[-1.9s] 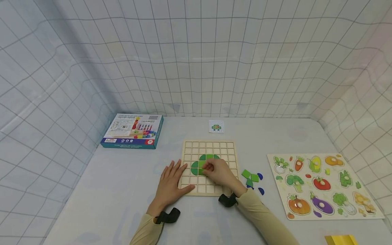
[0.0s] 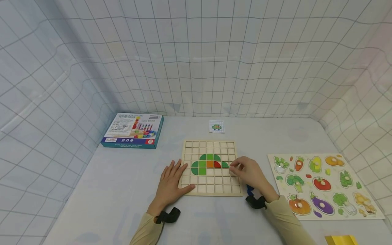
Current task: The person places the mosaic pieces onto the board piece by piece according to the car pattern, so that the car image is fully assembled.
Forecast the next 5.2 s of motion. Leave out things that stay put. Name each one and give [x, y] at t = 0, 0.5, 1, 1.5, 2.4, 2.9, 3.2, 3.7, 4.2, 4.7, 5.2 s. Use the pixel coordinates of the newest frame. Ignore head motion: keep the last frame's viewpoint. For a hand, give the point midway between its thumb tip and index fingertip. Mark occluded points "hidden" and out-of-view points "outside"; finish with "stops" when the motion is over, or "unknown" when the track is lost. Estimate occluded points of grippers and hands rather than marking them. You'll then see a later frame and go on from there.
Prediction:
light green square tile: [246, 174] [246, 174] [248, 171] [248, 170] [239, 164] [220, 170] [214, 171] [210, 171] stops
right hand: [224, 168] [238, 171] [241, 172] [242, 171] [232, 165] [213, 171] [208, 172] stops

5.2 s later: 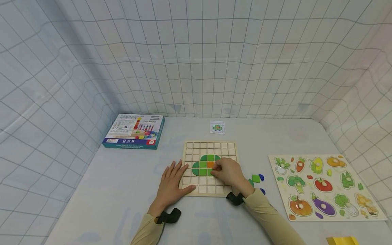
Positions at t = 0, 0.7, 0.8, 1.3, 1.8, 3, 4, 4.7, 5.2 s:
light green square tile: [256, 179] [256, 179] [256, 179] [256, 178] [256, 178] [256, 178] [237, 174] [220, 173] [219, 172]
right hand: [206, 172] [209, 173] [211, 172] [233, 171] [245, 177] [248, 179] [229, 175] [214, 173] [214, 171]

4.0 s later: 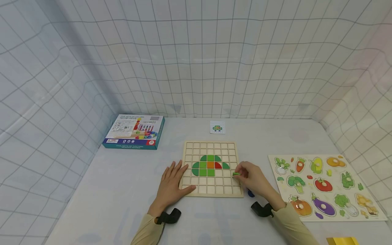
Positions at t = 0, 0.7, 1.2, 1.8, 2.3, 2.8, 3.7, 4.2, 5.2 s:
light green square tile: [236, 174] [220, 173] stops
right hand: [229, 175] [214, 173] [214, 171] [214, 173] [215, 173] [239, 169] [242, 184] [242, 181] [242, 179]

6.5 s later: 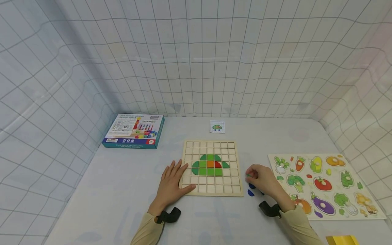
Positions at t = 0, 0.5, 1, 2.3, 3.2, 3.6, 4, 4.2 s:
dark green quarter-circle tile: [249, 175] [244, 173] [238, 173] [226, 172] stops
right hand: [240, 177] [237, 174] [231, 174] [221, 170] [221, 173] [221, 173] [240, 170] [248, 172]

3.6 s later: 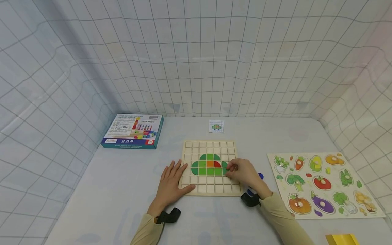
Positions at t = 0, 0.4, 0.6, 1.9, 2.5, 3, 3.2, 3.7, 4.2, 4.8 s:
blue semicircle tile: [261, 176] hidden hidden [257, 177] [234, 176] [208, 177] [205, 178] stops
right hand: [220, 173] [239, 170] [248, 172] [251, 178] [227, 178] [202, 179] [198, 179] [196, 179] stops

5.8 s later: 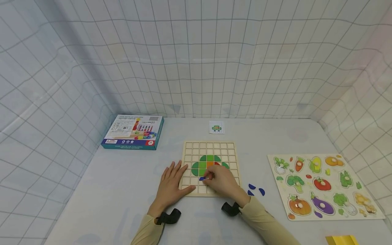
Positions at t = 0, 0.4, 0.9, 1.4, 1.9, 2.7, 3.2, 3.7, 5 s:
blue semicircle tile: [252, 186] [252, 186] [252, 186] [251, 186] [252, 184] [251, 185] [231, 182] [206, 182] [203, 181]
right hand: [198, 180] [224, 177] [252, 183] [247, 187] [246, 185] [245, 186] [225, 185] [200, 183] [195, 183]

